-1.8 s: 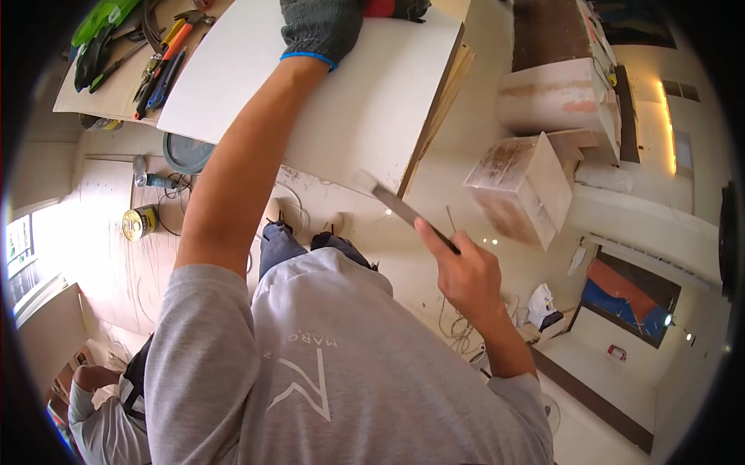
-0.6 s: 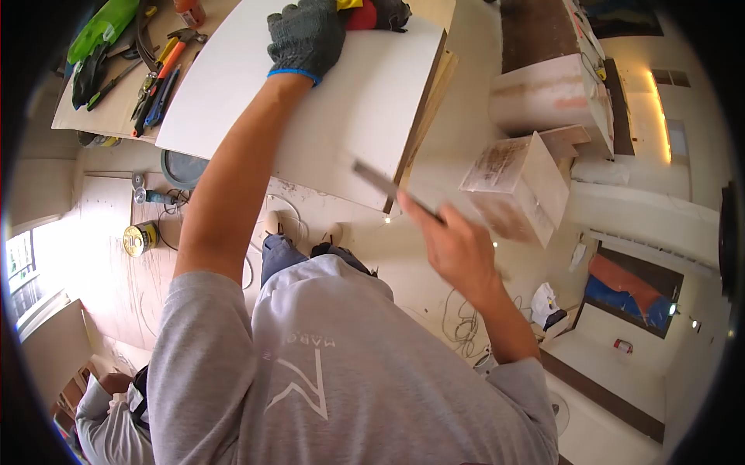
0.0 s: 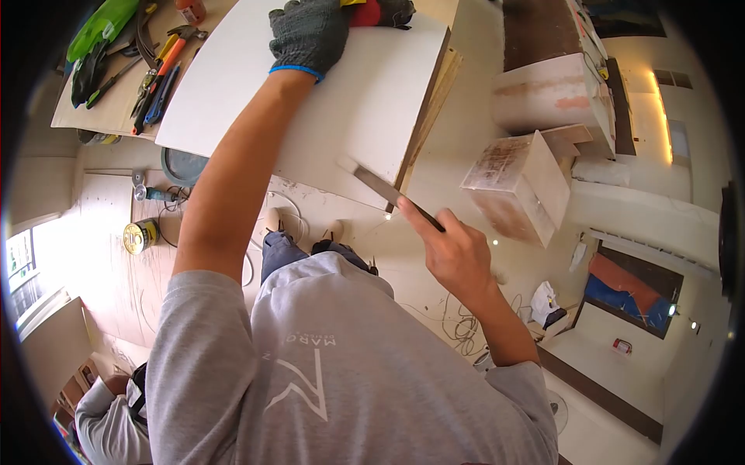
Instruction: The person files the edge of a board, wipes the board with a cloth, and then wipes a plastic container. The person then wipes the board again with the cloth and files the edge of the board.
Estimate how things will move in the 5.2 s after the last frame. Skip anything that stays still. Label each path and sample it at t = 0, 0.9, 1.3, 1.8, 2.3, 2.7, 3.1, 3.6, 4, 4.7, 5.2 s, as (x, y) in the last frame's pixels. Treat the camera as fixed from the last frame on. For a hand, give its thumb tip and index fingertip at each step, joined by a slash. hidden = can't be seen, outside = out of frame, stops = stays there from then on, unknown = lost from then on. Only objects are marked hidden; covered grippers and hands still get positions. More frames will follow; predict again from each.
flat metal file: (410, 206) (425, 224) (423, 219) (417, 167) (424, 212) (426, 219) (418, 220) (420, 162) (425, 151) (435, 117) (432, 121)
right hand: (434, 231)/(403, 201) (446, 251)/(422, 222) (441, 236)/(415, 211) (435, 202)/(409, 165) (446, 239)/(420, 206) (443, 234)/(421, 199) (438, 242)/(414, 212) (433, 197)/(414, 156) (440, 189)/(420, 153) (453, 146)/(431, 111) (444, 146)/(425, 110)

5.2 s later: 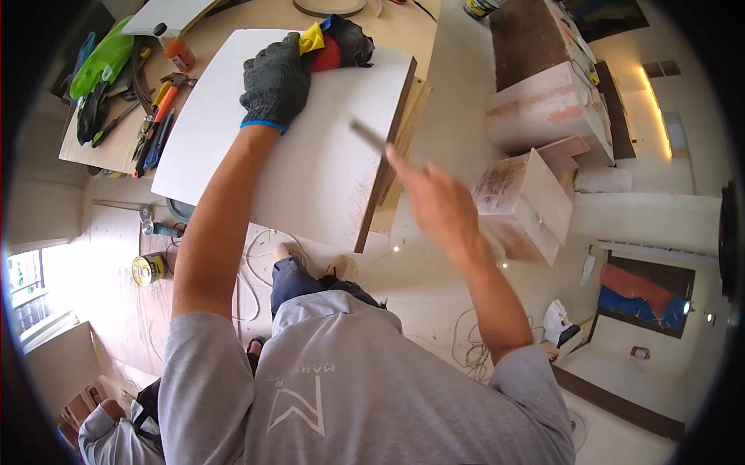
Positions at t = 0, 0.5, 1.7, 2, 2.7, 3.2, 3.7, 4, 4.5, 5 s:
flat metal file: (399, 159) (417, 204) (419, 186) (407, 194) (395, 234) (387, 263) (392, 186) (400, 203) (407, 127) (408, 140)
yellow cloth: (311, 40) (317, 43) (313, 44) (315, 42) (318, 67) (291, 133) (291, 134) (288, 136) (265, 142) (268, 145)
blue and red cloth pad: (342, 45) (349, 49) (345, 48) (346, 49) (340, 68) (308, 132) (306, 133) (305, 138) (283, 145) (285, 147)
white laminated board: (291, 131) (291, 126) (292, 125) (291, 125) (283, 131) (277, 130) (279, 129) (281, 125) (279, 122) (277, 117)
left hand: (311, 52)/(299, 43) (308, 55)/(297, 42) (309, 55)/(298, 38) (308, 52)/(297, 36) (294, 99)/(302, 69) (281, 207)/(288, 140) (275, 200)/(290, 147) (272, 200)/(287, 147) (243, 202)/(266, 151) (246, 203)/(265, 153)
right hand: (413, 183)/(390, 149) (429, 224)/(412, 188) (428, 210)/(409, 176) (420, 219)/(400, 183) (411, 260)/(391, 225) (408, 292)/(382, 256) (412, 216)/(387, 179) (414, 232)/(393, 194) (420, 161)/(403, 121) (421, 165)/(403, 131)

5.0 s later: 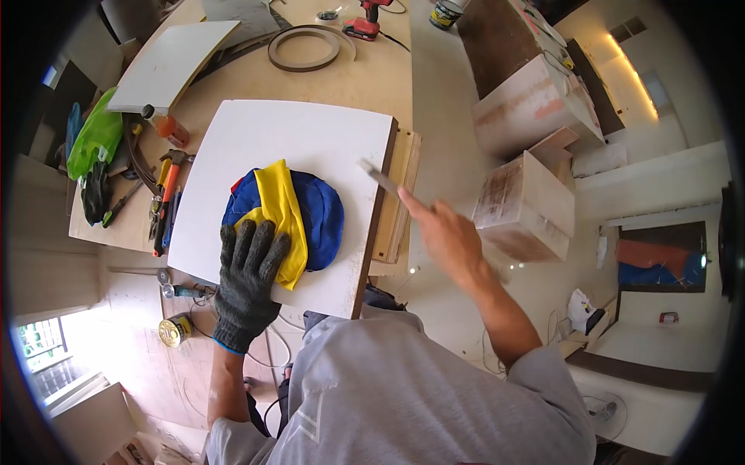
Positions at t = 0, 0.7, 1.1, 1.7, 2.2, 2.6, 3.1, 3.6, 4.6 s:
flat metal file: (407, 198) (408, 174) (411, 163) (437, 162) (418, 172) (415, 176) (414, 176) (415, 176) (413, 148)
yellow cloth: (281, 219) (280, 219) (279, 222) (283, 225) (283, 98) (277, 103) (292, 185) (310, 254) (310, 254)
blue and red cloth pad: (297, 219) (296, 219) (297, 219) (300, 227) (279, 106) (275, 110) (295, 194) (291, 204) (291, 204)
white laminated board: (287, 201) (288, 198) (290, 196) (295, 197) (288, 203) (282, 203) (307, 195) (280, 206) (288, 203)
left hand: (274, 279)/(284, 237) (271, 280)/(284, 238) (273, 281)/(284, 237) (279, 298)/(291, 245) (351, 98)/(343, 95) (333, 98)/(330, 96) (310, 228)/(307, 203) (353, 84)/(338, 96) (359, 93)/(339, 113)
right hand: (423, 218)/(402, 190) (425, 200)/(406, 172) (426, 182)/(408, 158) (450, 189)/(435, 161) (437, 201)/(417, 169) (431, 204)/(412, 171) (430, 206)/(414, 172) (429, 204)/(413, 172) (430, 174)/(412, 148)

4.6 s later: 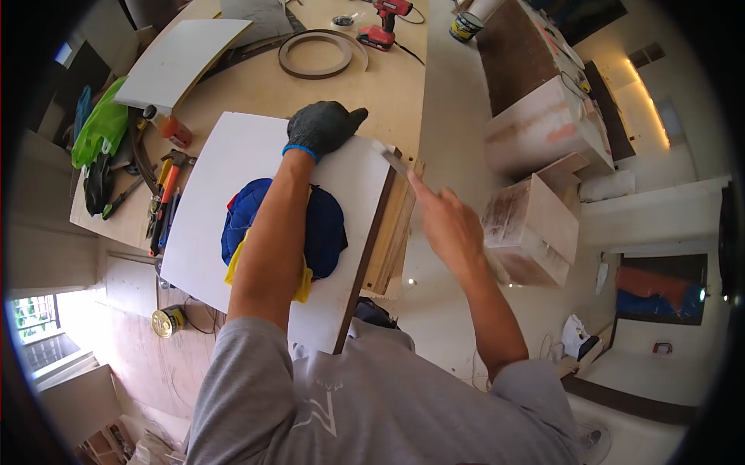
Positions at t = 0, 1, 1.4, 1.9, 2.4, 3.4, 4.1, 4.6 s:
flat metal file: (414, 178) (407, 179) (402, 196) (405, 257) (399, 194) (407, 270) (400, 275) (383, 217)
right hand: (430, 207)/(413, 177) (424, 210)/(404, 178) (419, 218)/(397, 185) (421, 267)/(398, 238) (419, 226)/(399, 194) (425, 296)/(404, 265) (416, 299)/(392, 267) (403, 248)/(381, 218)

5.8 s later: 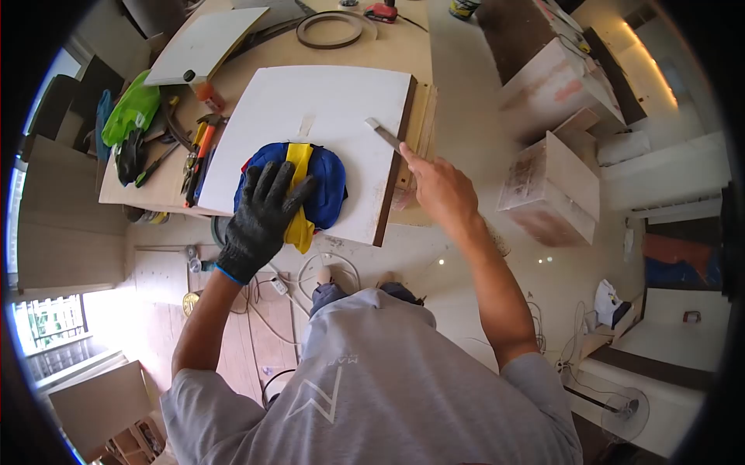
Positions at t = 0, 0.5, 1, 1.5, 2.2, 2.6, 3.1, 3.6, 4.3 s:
flat metal file: (407, 152) (419, 196) (409, 146) (418, 200) (416, 216) (416, 234) (409, 207) (407, 250) (412, 248)
yellow cloth: (298, 195) (316, 182) stops
left hand: (298, 217)/(313, 177) (315, 198)/(321, 163) (315, 204)/(322, 168) stops
right hand: (419, 177)/(407, 147) (435, 225)/(416, 189) (428, 181)/(408, 149) (433, 224)/(413, 191) (429, 241)/(411, 210) (428, 254)/(409, 218) (427, 240)/(408, 206) (423, 277)/(400, 243) (425, 269)/(407, 234)

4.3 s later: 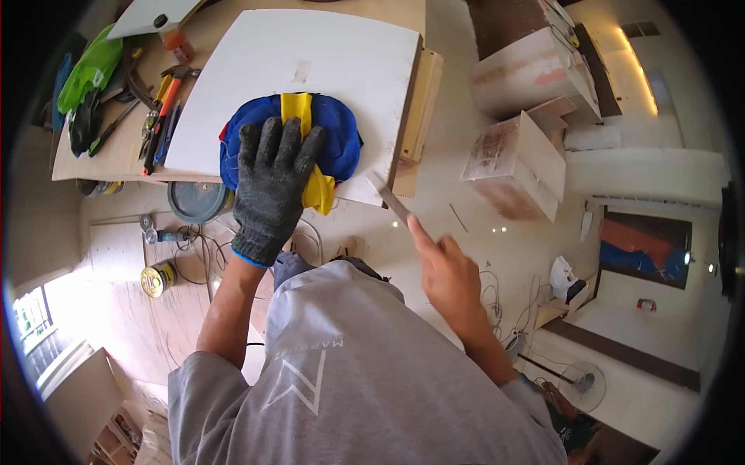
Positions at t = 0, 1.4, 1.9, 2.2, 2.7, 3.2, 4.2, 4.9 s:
flat metal file: (414, 224) (409, 222) (402, 169) (408, 178) (412, 192) (419, 183) (381, 52) (301, 23)
yellow cloth: (305, 149) (303, 149) (300, 146) (302, 146) (301, 145) hidden hidden (275, 128)
blue and red cloth pad: (291, 141) (290, 140) (288, 138) (289, 139) (287, 138) (286, 139) (284, 141) (271, 144)
white laminated board: (303, 100) (302, 100) (297, 96) (299, 99) (299, 99) (297, 97) (294, 94) (300, 85)
right hand: (425, 246)/(411, 210) (418, 252)/(404, 216) (414, 204)/(399, 166) (419, 208)/(406, 172) (424, 221)/(405, 183) (426, 209)/(414, 174) (389, 71)/(374, 47) (283, 156)/(266, 123)

